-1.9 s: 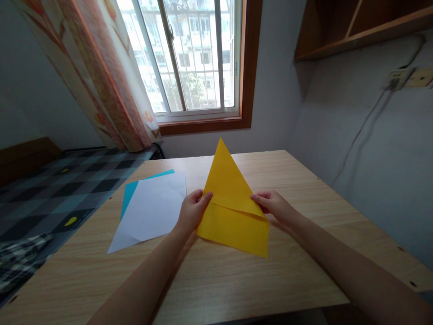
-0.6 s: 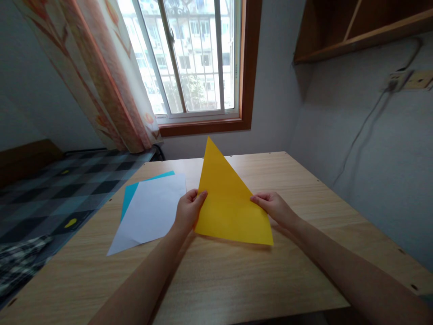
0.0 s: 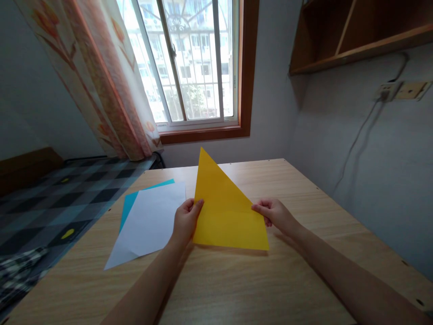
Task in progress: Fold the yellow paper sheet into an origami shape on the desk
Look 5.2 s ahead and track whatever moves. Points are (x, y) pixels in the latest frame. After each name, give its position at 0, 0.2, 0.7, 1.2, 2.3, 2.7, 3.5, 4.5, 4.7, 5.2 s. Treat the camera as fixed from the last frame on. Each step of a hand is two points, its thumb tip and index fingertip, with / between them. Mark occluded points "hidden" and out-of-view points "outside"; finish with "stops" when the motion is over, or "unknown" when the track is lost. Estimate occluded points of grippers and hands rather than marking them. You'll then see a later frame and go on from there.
yellow paper sheet: (223, 210) (220, 209) (231, 217) (234, 225) (245, 238) (245, 242) (245, 245) (245, 249) stops
left hand: (206, 201)/(204, 203) (205, 201)/(203, 203) (214, 206)/(213, 209) (217, 209)/(216, 212) (226, 218)/(223, 223) (227, 220)/(225, 224) (230, 224)/(224, 230) (231, 228)/(225, 233) stops
right hand: (252, 207)/(258, 215) (256, 200)/(258, 214) (251, 207)/(247, 212) (252, 205)/(249, 214) (253, 203)/(252, 213) (254, 203)/(251, 210) (254, 202)/(253, 206) (256, 199)/(253, 203) stops

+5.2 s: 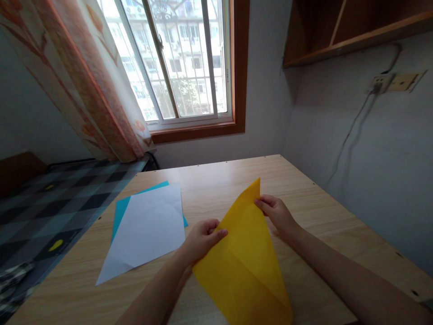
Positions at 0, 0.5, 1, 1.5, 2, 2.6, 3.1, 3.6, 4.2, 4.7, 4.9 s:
yellow paper sheet: (245, 254) (244, 256) (244, 257) (243, 259) (243, 261) (244, 250) (240, 234) (242, 232) (233, 222) (228, 217) (228, 217)
left hand: (230, 231)/(224, 236) (231, 235)/(223, 241) (231, 235)/(222, 242) (232, 238)/(221, 245) (232, 240)/(221, 247) (227, 228)/(221, 234) (221, 218)/(220, 222) (220, 218)/(222, 223) (213, 212)/(214, 218) (210, 210)/(210, 218) (210, 210)/(209, 217)
right hand: (255, 201)/(251, 203) (255, 201)/(254, 200) (259, 196)/(255, 198) (262, 193)/(260, 198) (265, 191)/(261, 193) (265, 190)/(256, 190) (253, 205)/(250, 210) (255, 202)/(253, 207) (253, 204)/(253, 213) (253, 203)/(252, 209) (254, 202)/(253, 208)

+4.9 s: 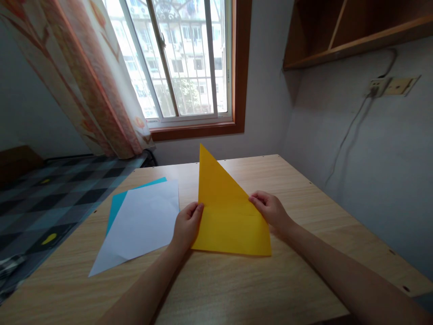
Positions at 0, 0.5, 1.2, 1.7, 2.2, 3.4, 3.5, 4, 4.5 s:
yellow paper sheet: (223, 213) (219, 206) (215, 200) (215, 200) (216, 203) (229, 220) (231, 222) (236, 232) (242, 244)
left hand: (206, 205)/(205, 213) (200, 203)/(201, 208) (199, 199)/(199, 203) (199, 199)/(199, 203) (200, 201)/(201, 205) (210, 209)/(212, 213) (211, 209)/(213, 214) (217, 215)/(217, 221) (221, 221)/(221, 229)

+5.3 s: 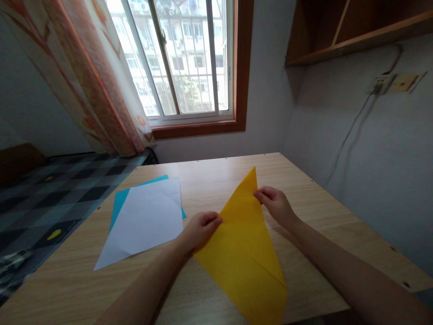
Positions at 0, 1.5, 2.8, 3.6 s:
yellow paper sheet: (245, 245) (244, 251) (231, 215) (221, 196)
left hand: (223, 221)/(219, 231) (222, 224)/(216, 234) (212, 205)/(213, 210) (203, 198)/(205, 201)
right hand: (254, 193)/(253, 198) (263, 185)/(260, 189) (261, 185)/(255, 180) (254, 192)/(253, 192)

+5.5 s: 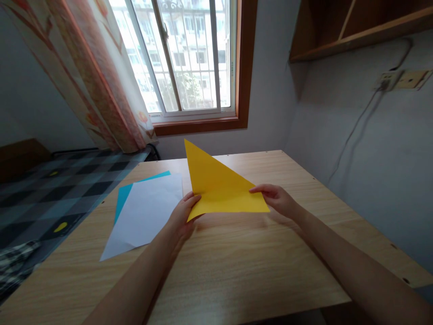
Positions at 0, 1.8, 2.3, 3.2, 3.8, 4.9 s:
yellow paper sheet: (218, 186) (230, 186) (228, 182) (226, 211) (227, 212) (221, 220)
left hand: (203, 197)/(202, 191) (217, 203)/(199, 183) (213, 201)/(212, 196) (219, 205)/(219, 207) (216, 202)/(217, 202) (210, 199)/(213, 200)
right hand: (258, 197)/(251, 193) (257, 187)/(257, 186) (261, 183)/(260, 184) (255, 194)/(251, 190) (254, 196)/(252, 192) (257, 198)/(252, 195)

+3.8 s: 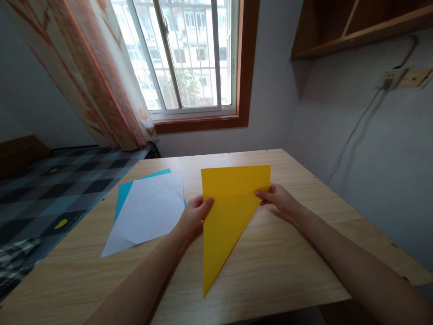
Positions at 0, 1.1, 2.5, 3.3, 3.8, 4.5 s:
yellow paper sheet: (228, 209) (222, 218) (235, 217) (233, 213) (231, 205) (232, 201)
left hand: (217, 199)/(218, 200) (211, 197)/(214, 198) (209, 229)/(226, 219) (210, 224)/(219, 224) (216, 221)/(220, 218) (217, 214)/(214, 222)
right hand: (256, 194)/(253, 190) (258, 196)/(253, 193) (260, 221)/(252, 217) (264, 217)/(259, 211) (264, 215)/(262, 213) (257, 204)/(262, 205)

